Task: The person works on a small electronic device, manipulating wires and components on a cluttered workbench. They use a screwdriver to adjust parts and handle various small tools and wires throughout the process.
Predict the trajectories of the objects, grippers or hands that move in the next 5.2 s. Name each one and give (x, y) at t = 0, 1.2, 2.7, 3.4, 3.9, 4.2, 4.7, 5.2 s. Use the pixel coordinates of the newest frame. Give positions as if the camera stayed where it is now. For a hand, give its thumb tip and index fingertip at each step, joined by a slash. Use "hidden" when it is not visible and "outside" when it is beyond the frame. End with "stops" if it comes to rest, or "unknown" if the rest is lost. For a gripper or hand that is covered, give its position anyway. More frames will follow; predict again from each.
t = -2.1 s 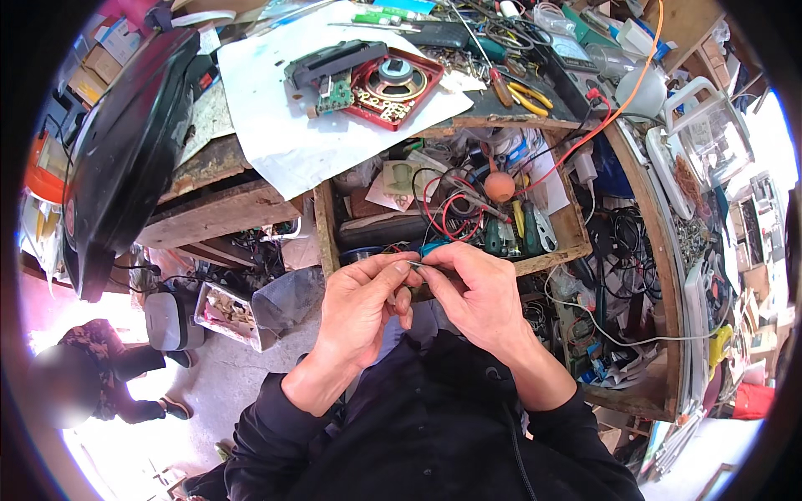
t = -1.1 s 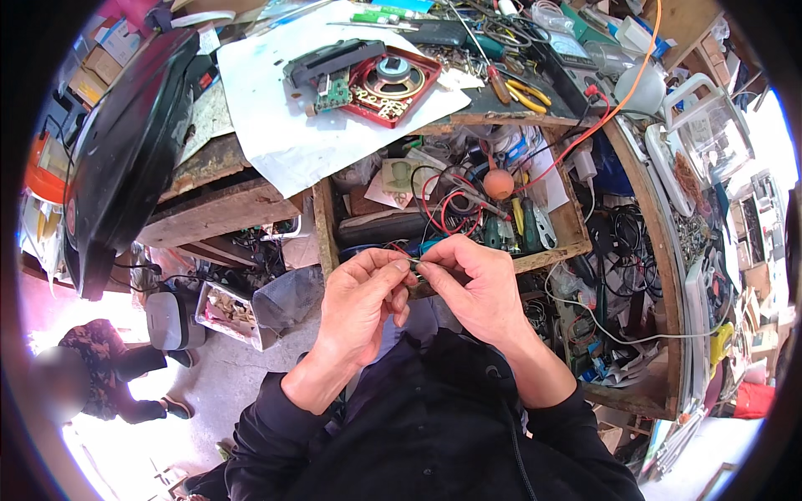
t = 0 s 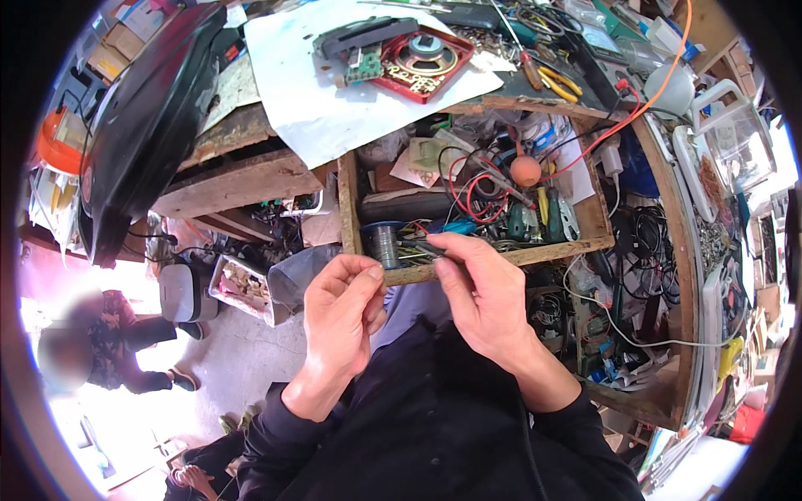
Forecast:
tiny electronic component: (382, 267) (368, 290) (374, 282) (373, 279) (373, 281) (375, 281) (388, 242) (422, 198)
silver metal tweezers: (434, 250) (399, 305) (407, 300) (407, 295) (404, 296) (406, 296) (458, 223) (477, 185)
left hand: (374, 268)/(373, 267) (357, 290)/(356, 289) (363, 280)/(361, 281) (363, 280)/(362, 281) (361, 280)/(361, 282) (362, 280)/(362, 282) (380, 241)/(378, 241) (417, 196)/(414, 198)
right hand: (438, 263)/(437, 246) (386, 302)/(379, 290) (395, 297)/(386, 284) (396, 295)/(389, 282) (394, 294)/(387, 283) (395, 292)/(388, 279) (460, 243)/(452, 212) (476, 201)/(476, 171)

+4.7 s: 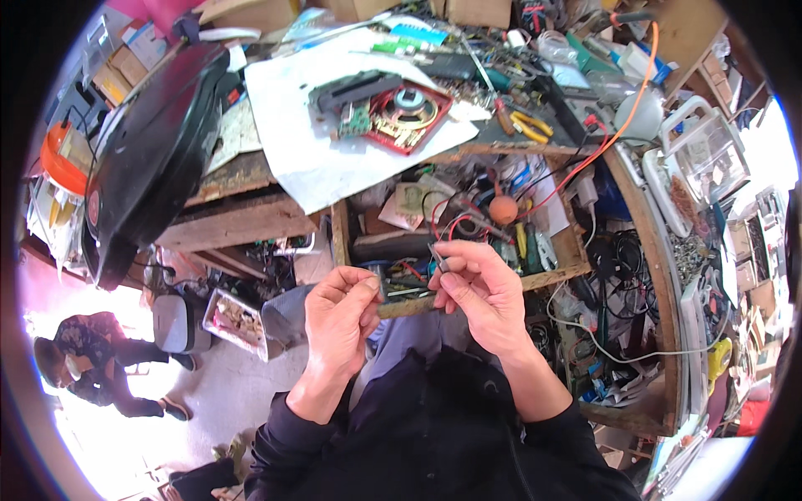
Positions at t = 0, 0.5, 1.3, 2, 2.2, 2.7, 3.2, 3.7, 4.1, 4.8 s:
tiny electronic component: (378, 279) (408, 238) stops
silver metal tweezers: (440, 261) (456, 226) (462, 228) (473, 228) (476, 236) (482, 254) (482, 254) hidden hidden hidden
black tweezers: hidden hidden hidden hidden hidden (513, 93) (555, 103) (457, 243) stops
left hand: (371, 278)/(370, 278) (404, 237)/(401, 239) stops
right hand: (442, 278)/(434, 251) (456, 240)/(456, 213) (444, 234)/(435, 221) (467, 239)/(486, 234) (493, 212)/(508, 210) (522, 111)/(522, 108) (533, 110)/(537, 115) (435, 247)/(435, 230) stops

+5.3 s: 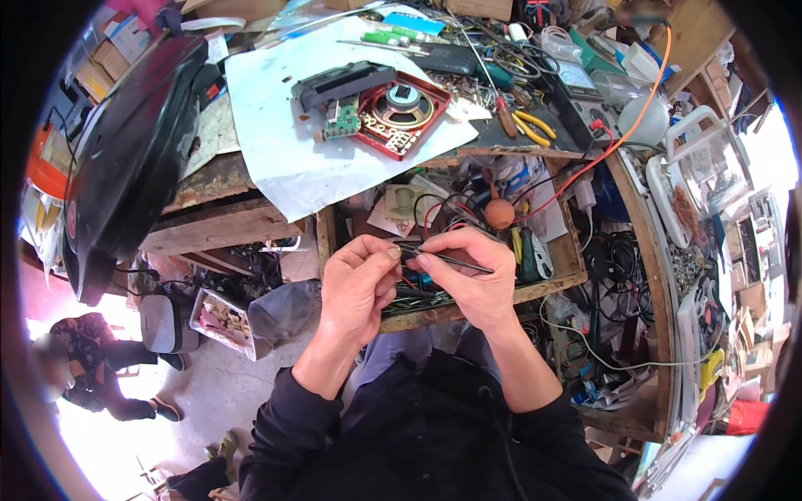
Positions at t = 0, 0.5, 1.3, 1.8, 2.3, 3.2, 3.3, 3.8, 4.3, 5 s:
black tweezers: (447, 259) (448, 261) (446, 271) (443, 271) (464, 249) (451, 261) stops
right hand: (422, 260)/(425, 247) (424, 262)/(425, 249) (417, 267)/(424, 253) (420, 267)/(424, 253) (437, 254)/(444, 238) (429, 261)/(427, 248) stops

